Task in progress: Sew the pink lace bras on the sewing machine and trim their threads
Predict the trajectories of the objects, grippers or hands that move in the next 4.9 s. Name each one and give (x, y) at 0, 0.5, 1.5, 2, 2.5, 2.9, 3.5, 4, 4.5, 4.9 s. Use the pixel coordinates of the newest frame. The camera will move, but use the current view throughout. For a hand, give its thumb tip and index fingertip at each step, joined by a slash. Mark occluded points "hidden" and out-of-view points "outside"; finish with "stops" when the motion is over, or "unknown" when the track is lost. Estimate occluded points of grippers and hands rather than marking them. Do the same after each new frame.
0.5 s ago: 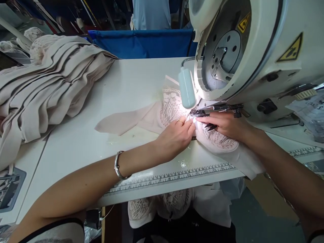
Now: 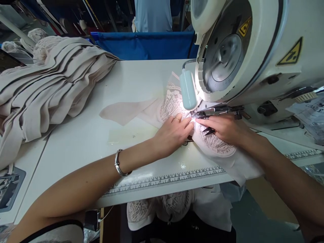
pink lace bra: (192, 128) (191, 126) (193, 124) (189, 124) (187, 128) (179, 128) (175, 124) (172, 120) (170, 118) (169, 115)
black thread snips: (209, 130) (207, 130) (211, 130) (208, 131) (216, 132) (211, 136) stops
left hand: (183, 127)/(188, 127) (181, 122)/(186, 124) (194, 136)/(193, 125) (179, 123)/(190, 121) (195, 136)/(195, 138) (192, 128)/(191, 131) (183, 125)/(190, 129) (187, 127)/(189, 126) (188, 130)/(185, 129) (191, 128)/(189, 127)
right hand: (213, 123)/(195, 122) (211, 124)/(196, 122) (217, 127)/(197, 121) (212, 127)/(195, 122) (212, 128)/(201, 129) (206, 127)/(195, 129) (204, 128)/(196, 131) (204, 128)/(194, 129) (205, 128)/(197, 133) (203, 127)/(196, 130)

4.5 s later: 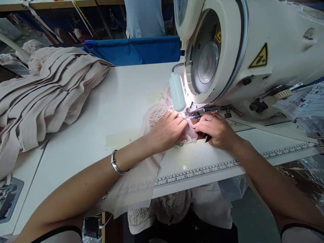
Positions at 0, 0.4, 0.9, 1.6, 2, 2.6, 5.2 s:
pink lace bra: (165, 120) (163, 118) (163, 115) (159, 110) (154, 105) stops
black thread snips: (208, 138) (206, 135) (210, 139) (207, 135) (211, 143) (216, 156) (169, 180)
left hand: (183, 131)/(181, 130) (186, 128)/(184, 128) (184, 131)/(188, 131) (177, 121)/(184, 121) (164, 118)/(164, 108) (0, 88)/outside unknown
right hand: (199, 128)/(192, 133) (197, 127)/(191, 130) (200, 129)/(195, 135) (209, 126)/(194, 128) unknown

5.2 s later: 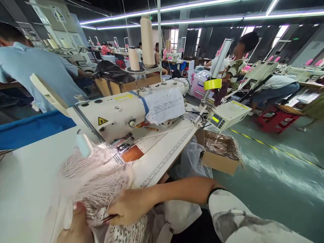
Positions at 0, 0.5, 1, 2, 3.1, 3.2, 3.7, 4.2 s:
pink lace bra: (104, 202) (102, 203) (117, 195) (144, 174) (144, 175) (144, 175) (142, 173) (131, 174)
black thread snips: (109, 218) (112, 214) (132, 191) (132, 155) (130, 161) (129, 160) (132, 159) (131, 157)
right hand: (107, 227)/(119, 219) (107, 224)/(120, 215) (128, 199)/(130, 198) (128, 156)/(132, 157) (131, 156)/(123, 156) (129, 156)/(124, 157) (134, 155)/(123, 156) (127, 158)/(131, 159)

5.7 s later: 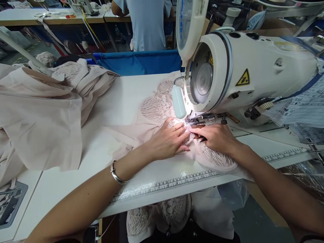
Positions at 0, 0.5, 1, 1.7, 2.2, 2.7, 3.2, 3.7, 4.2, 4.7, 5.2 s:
pink lace bra: (158, 105) (158, 105) (158, 105) (158, 105) (161, 95) (96, 86) (93, 92) (117, 151) outside outside hidden
pink lace bra: (193, 145) (193, 141) (194, 142) (192, 138) stops
black thread snips: (201, 139) (202, 137) (210, 147) (203, 135) (218, 129) (171, 154) (150, 114) (176, 134) (190, 204) outside outside
left hand: (191, 148)/(188, 136) (190, 147)/(187, 134) (193, 148)/(188, 137) (188, 139)/(185, 131) (154, 98)/(149, 93) (49, 58)/(82, 55) (44, 61)/(77, 58) unknown
right hand: (206, 135)/(188, 129) (204, 130)/(190, 128) (211, 136)/(195, 137) (204, 130)/(190, 130) (215, 127)/(211, 126) (161, 149)/(163, 165) (149, 103)/(148, 111) (160, 126)/(159, 142) (178, 207)/(187, 210) outside outside

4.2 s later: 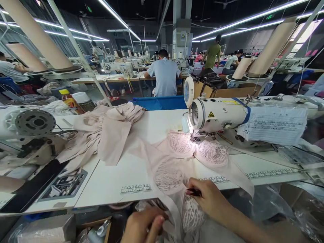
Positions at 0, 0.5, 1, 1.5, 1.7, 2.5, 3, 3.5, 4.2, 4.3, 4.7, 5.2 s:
pink lace bra: (175, 189) outside outside outside outside outside outside outside outside outside outside (216, 236)
black thread snips: (193, 192) outside (226, 238) (224, 214) (225, 216) (230, 218) (234, 218) (227, 229) (225, 223) (223, 234) (274, 227) (228, 242)
left hand: (161, 208)/(168, 213) outside (189, 226)/(180, 242) (179, 216)/(169, 227) (179, 216)/(171, 224) (189, 224)/(173, 231) outside outside outside outside (198, 207)/(206, 206) (200, 226)/(207, 220)
right hand: (185, 193)/(191, 197) outside outside (219, 223)/(226, 228) (220, 226)/(227, 230) (224, 229)/(233, 235) (229, 232)/(238, 237) outside outside outside outside (213, 238)/(207, 242)

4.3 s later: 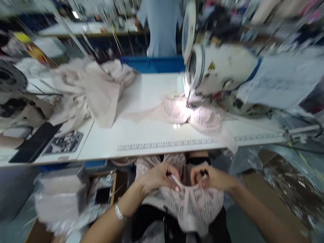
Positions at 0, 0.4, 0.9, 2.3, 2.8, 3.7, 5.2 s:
pink lace bra: (191, 204) (208, 179) (196, 172) (180, 174) (183, 172) stops
black thread snips: (204, 173) (248, 166) (206, 178) hidden hidden (204, 172) (216, 163)
left hand: (184, 192)/(180, 185) (184, 152)/(191, 151) (186, 169)/(192, 165) (173, 161)/(175, 162) (181, 171)/(180, 174) (174, 166)/(172, 170) (167, 155)/(166, 157)
right hand: (198, 193)/(195, 186) (238, 184)/(224, 179) (195, 175)/(190, 178) (198, 173)/(193, 179) (202, 166)/(191, 162) (210, 163)/(197, 161) (203, 158)/(204, 162)

